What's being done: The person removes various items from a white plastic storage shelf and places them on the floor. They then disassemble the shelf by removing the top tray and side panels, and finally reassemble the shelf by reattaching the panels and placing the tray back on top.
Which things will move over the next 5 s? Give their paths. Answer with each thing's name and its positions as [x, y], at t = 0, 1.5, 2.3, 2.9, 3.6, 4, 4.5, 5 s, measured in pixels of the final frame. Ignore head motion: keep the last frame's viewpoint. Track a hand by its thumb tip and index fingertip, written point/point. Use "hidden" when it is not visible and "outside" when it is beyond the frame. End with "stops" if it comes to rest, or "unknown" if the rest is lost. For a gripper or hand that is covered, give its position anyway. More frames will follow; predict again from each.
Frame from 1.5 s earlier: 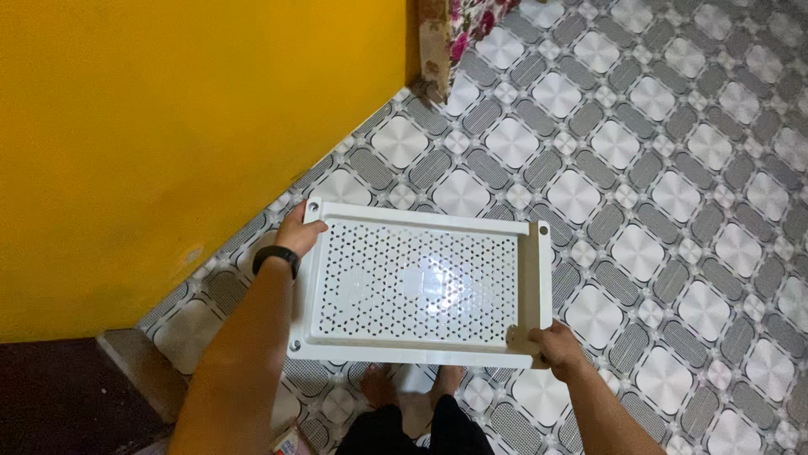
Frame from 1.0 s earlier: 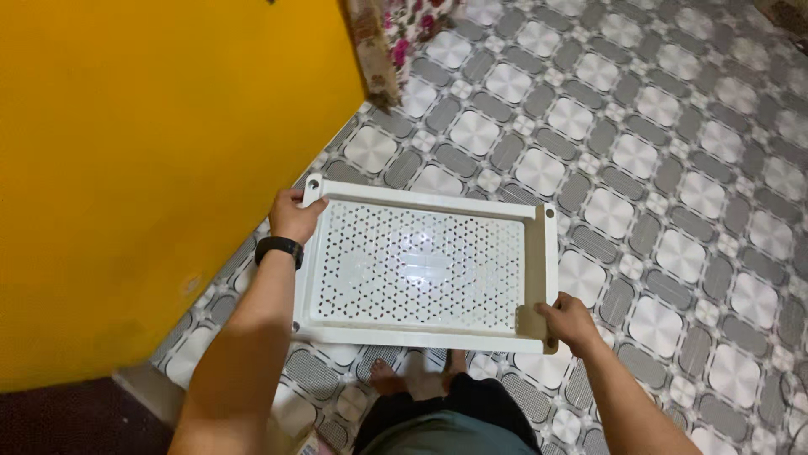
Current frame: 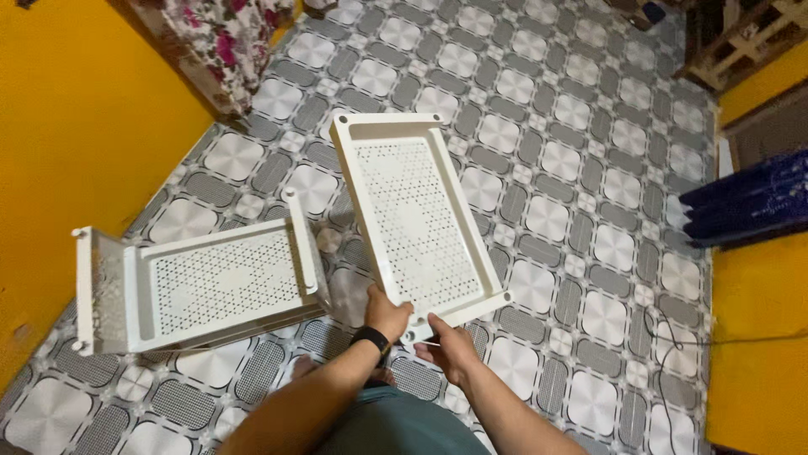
white perforated plastic tray: [418, 222] [483, 158] [415, 165] [398, 178] [417, 118] stops
white plastic storage shelf: [215, 284] [215, 284] [215, 284] [215, 284] [215, 284] [215, 284] [215, 284] [317, 226]
left hand: [407, 305]/[381, 287] [420, 232]/[398, 219] [418, 246]/[392, 235] [408, 261]/[383, 253] [423, 248]/[404, 237] [424, 217]/[405, 201] [404, 210]/[375, 190] [400, 231]/[384, 226]
right hand: [434, 315]/[429, 326] [489, 276]/[481, 287] [452, 236]/[451, 244] [436, 242]/[438, 250] [458, 262]/[455, 269] [468, 249]/[461, 249] [490, 210]/[486, 217] [476, 232]/[472, 239]

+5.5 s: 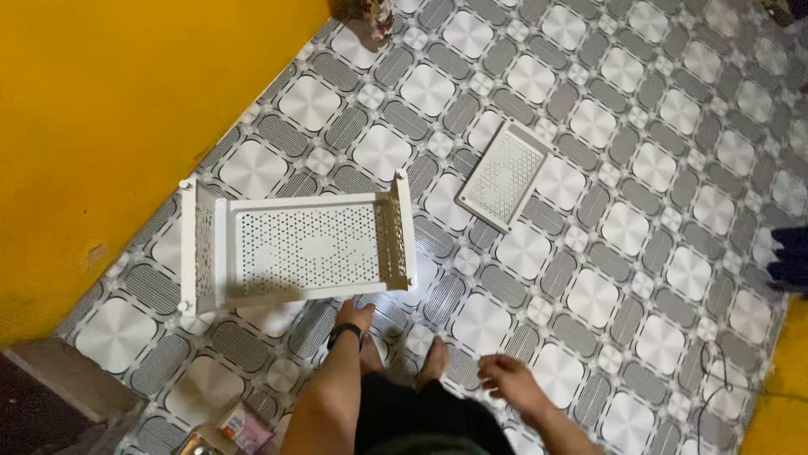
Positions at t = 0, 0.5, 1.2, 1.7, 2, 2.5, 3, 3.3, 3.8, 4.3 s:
white plastic storage shelf: [307, 249] [299, 233] [296, 227] [293, 224] [291, 227] [290, 231] [293, 231] [296, 217] [311, 176] [310, 200]
white lattice side panel: [398, 236] [398, 236] [405, 227] [407, 214] [403, 215] [399, 220] [399, 223] [399, 258] [356, 282] [286, 330]
left hand: [371, 305]/[351, 302] [377, 275]/[342, 252] [388, 275]/[338, 248] [386, 272]/[333, 249] [385, 272]/[334, 250] [381, 277]/[328, 257] [359, 275]/[315, 299] [350, 292]/[305, 297] [266, 263]/[259, 257] [363, 330]/[355, 306]
right hand: [485, 365]/[479, 363] [416, 270]/[402, 285] [406, 272]/[389, 272] [401, 268]/[394, 267] [402, 270]/[388, 269] [409, 274]/[393, 275] [454, 169]/[442, 172] [414, 170]/[415, 163] [432, 223]/[407, 236] [366, 284]/[362, 287]

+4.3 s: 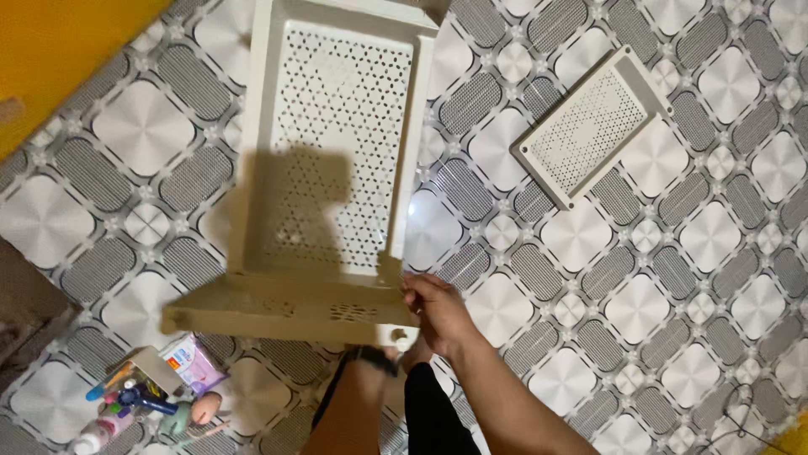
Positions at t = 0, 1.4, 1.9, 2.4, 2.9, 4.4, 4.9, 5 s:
white plastic storage shelf: [338, 145] [331, 126] [327, 133] [323, 118] [319, 118] [304, 100] [286, 108] [287, 108]
white lattice side panel: [297, 312] [263, 258] [281, 265] [269, 267] [264, 268] [340, 227] [462, 216] [465, 219]
left hand: [389, 318]/[380, 286] [360, 316]/[356, 292] [345, 256]/[357, 239] [360, 252]/[374, 240] [356, 248]/[371, 237] [304, 255]/[266, 261] [329, 229]/[319, 210] [325, 224]/[318, 212]
right hand: [410, 277]/[404, 280] [371, 278]/[364, 261] [377, 278]/[371, 274] [367, 277]/[357, 266] [360, 276]/[357, 269] [430, 266]/[429, 252] [482, 282]/[481, 268] [485, 280]/[481, 271]

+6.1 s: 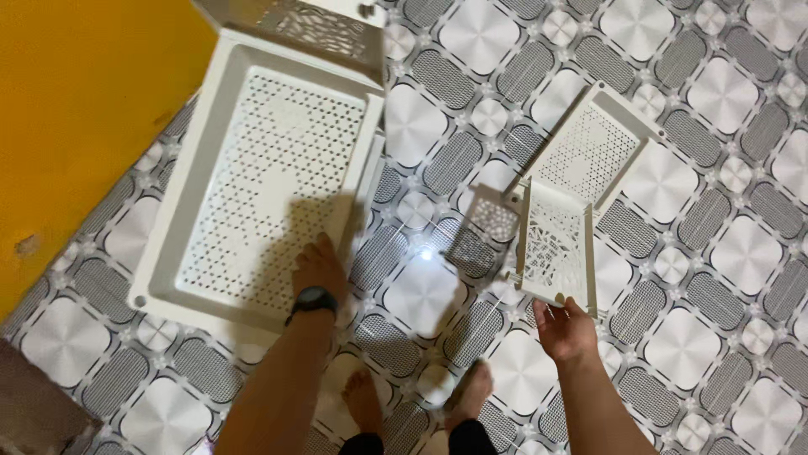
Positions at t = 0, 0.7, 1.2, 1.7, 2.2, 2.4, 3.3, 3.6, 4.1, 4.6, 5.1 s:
white plastic storage shelf: [268, 192] [313, 199] [309, 224] [321, 220] [330, 217] [318, 210] [350, 223] [355, 228] [381, 259] [372, 273] [374, 267]
white lattice side panel: [557, 246] [564, 199] [560, 200] [566, 175] [579, 203] stops
left hand: [335, 262]/[318, 234] [312, 288]/[297, 265] [314, 300]/[288, 277] [321, 307]/[293, 278] [314, 314]/[284, 279] [323, 312]/[298, 269] [363, 352]/[342, 318] [362, 358]/[340, 331] [442, 387]/[434, 353] [357, 355]/[333, 304] [361, 359]/[339, 310]
right hand: [572, 302]/[557, 296] [559, 238]/[553, 240] [552, 240]/[549, 239] [560, 222]/[549, 219] [571, 241]/[570, 236] [557, 283]/[549, 275] [367, 323]/[382, 281] [385, 341]/[398, 307] [461, 311]/[465, 275] [441, 336]/[446, 292] [446, 332]/[451, 299]

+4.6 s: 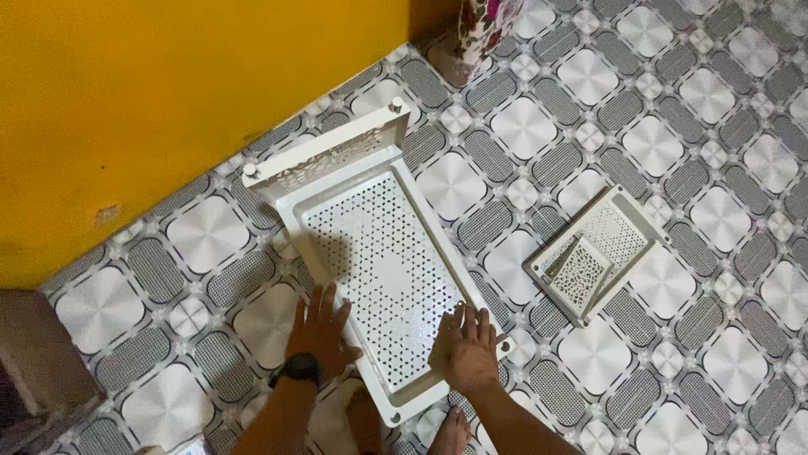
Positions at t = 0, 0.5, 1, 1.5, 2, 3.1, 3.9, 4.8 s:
white plastic storage shelf: [388, 278] [391, 274] [389, 265] [400, 245] [407, 221] [447, 207] [465, 225] [470, 213]
white lattice side panel: [331, 154] [331, 154] [331, 154] [331, 154] [331, 154] [331, 154] [382, 323] [400, 308]
left hand: [358, 351]/[347, 298] [360, 355]/[351, 305] [425, 346]/[392, 317] [352, 362]/[349, 319] [377, 388]/[367, 341] [367, 304]/[339, 250] [384, 315]/[389, 301] [390, 325]/[403, 286]
right hand: [439, 352]/[452, 312] [445, 350]/[455, 320] [437, 372]/[426, 326] [487, 303]/[487, 293] [376, 308]/[410, 302] [476, 253]/[501, 242] [364, 322]/[370, 299] [383, 347]/[395, 340]

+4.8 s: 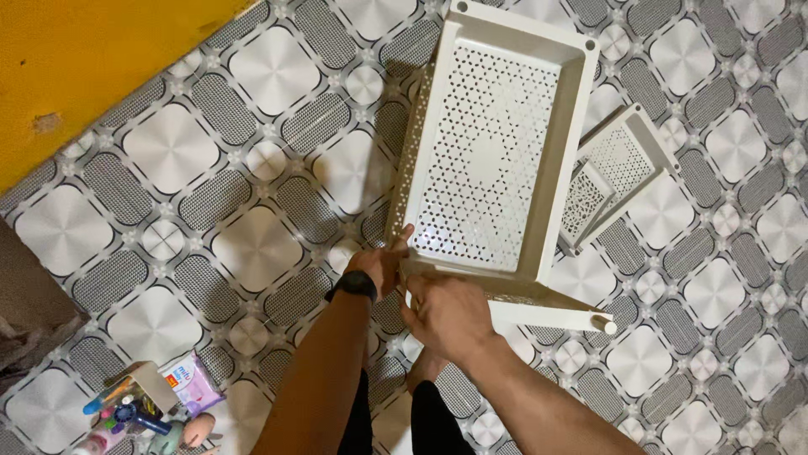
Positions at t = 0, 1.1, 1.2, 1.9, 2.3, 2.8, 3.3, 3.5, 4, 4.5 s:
white plastic storage shelf: [490, 154] [455, 148] [456, 146] [454, 128] [449, 131] [440, 123] [402, 117] [420, 115] [411, 115] [397, 144]
white lattice side panel: [511, 303] [524, 266] [533, 261] [445, 246] [417, 235] [465, 185] [543, 268] [545, 274] [560, 221] [543, 194]
left hand: [398, 274]/[410, 233] [381, 270]/[381, 220] [381, 272]/[381, 223] [355, 243]/[340, 233] [424, 256]/[448, 266] [387, 241]/[429, 242] [363, 235]/[337, 234] [422, 243]/[397, 210] [437, 203]/[416, 188] [424, 214]/[400, 191]
right hand: [405, 305]/[416, 297] [405, 291]/[419, 263] [413, 296]/[427, 262] [495, 263]/[475, 260] [465, 279]/[449, 282] [461, 277]/[447, 275] [517, 341]/[507, 338] [517, 338]/[512, 335] [537, 264]/[532, 262] [529, 233]/[524, 229]

